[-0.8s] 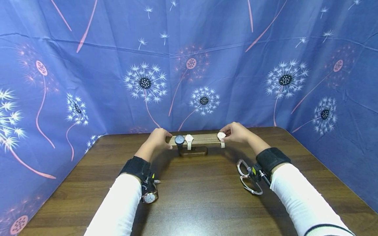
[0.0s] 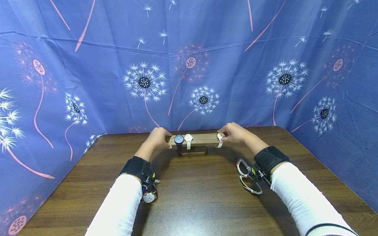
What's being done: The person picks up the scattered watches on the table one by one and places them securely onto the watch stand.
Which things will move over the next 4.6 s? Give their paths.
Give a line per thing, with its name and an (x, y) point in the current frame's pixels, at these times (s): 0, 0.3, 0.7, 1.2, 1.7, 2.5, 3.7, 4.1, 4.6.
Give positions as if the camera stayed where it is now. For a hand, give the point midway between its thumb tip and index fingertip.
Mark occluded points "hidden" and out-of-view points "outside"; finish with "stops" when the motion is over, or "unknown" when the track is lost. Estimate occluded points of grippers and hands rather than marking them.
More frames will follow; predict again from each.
cream-strap watch: (220, 138) (219, 138) (217, 138) (216, 139) (214, 139) (211, 139) (205, 139) (203, 139) (201, 140)
right hand: (223, 137) (222, 137) (220, 138) (219, 138) (216, 138) (213, 138) (207, 139) (205, 139) (202, 140)

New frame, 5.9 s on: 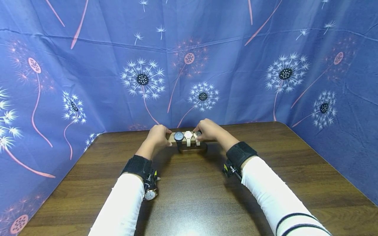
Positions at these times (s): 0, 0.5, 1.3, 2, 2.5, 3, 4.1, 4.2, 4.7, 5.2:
small white watch with rose-gold case: hidden hidden (243, 164) (243, 164) (243, 164) (244, 165) (212, 149) (208, 149) (204, 150) (202, 148)
left hand: (174, 139) (174, 139) (175, 136) (171, 149) (171, 150) (172, 151) (205, 149) (207, 151) stops
right hand: (198, 138) (198, 138) (211, 133) (241, 149) (251, 158) (247, 160) (216, 140) (212, 142) (207, 142) (206, 142)

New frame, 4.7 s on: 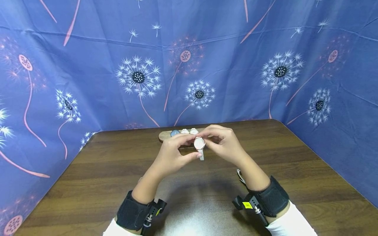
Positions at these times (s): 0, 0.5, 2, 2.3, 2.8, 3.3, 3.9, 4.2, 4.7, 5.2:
small white watch with rose-gold case: (200, 146) (198, 144) (225, 135) (231, 127) (223, 129) (219, 132) (215, 132) (215, 132) (210, 132) (205, 133)
left hand: (203, 147) (204, 149) (169, 130) (162, 126) (163, 135) (164, 137) stops
right hand: (203, 139) (202, 138) (228, 135) (234, 127) (226, 129) (222, 131) (218, 131) (218, 132) (212, 133) (208, 134)

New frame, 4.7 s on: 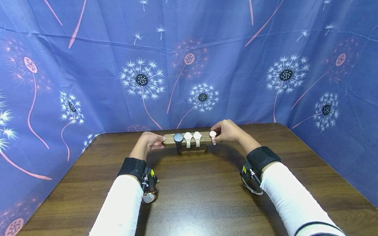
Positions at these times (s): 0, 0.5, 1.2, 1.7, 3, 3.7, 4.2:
left hand: (167, 140) (167, 140) (167, 140) (167, 140) (137, 138) (139, 146) (139, 145)
right hand: (216, 137) (211, 138) (209, 138) (209, 139) (245, 155) (252, 178) (249, 180)

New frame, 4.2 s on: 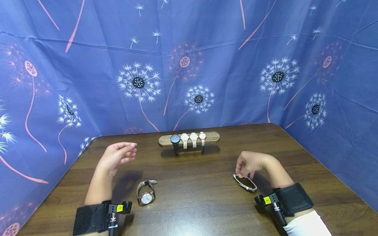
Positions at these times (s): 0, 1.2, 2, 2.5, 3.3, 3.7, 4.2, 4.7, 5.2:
white-strap watch with large white dial: (245, 183) (203, 146) (193, 142) (196, 144) (205, 138) (221, 129) (228, 132) (222, 136) (218, 137)
left hand: (137, 146) (193, 143) (196, 143) (198, 142) (193, 138) (160, 123) (153, 130) (164, 143) (164, 143)
right hand: (244, 178) (208, 145) (199, 151) (200, 146) (209, 138) (226, 128) (232, 130) (226, 134) (222, 136)

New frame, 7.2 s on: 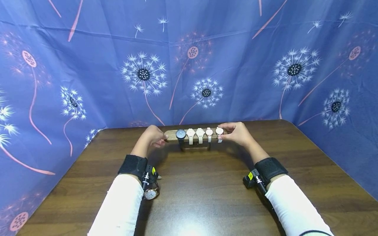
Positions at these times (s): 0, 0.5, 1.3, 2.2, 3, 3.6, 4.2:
left hand: (169, 139) (169, 138) (165, 133) (151, 150) (151, 168) (151, 195) (154, 191)
right hand: (223, 133) (220, 133) (226, 130) (222, 143) (211, 157) (211, 160) (211, 160)

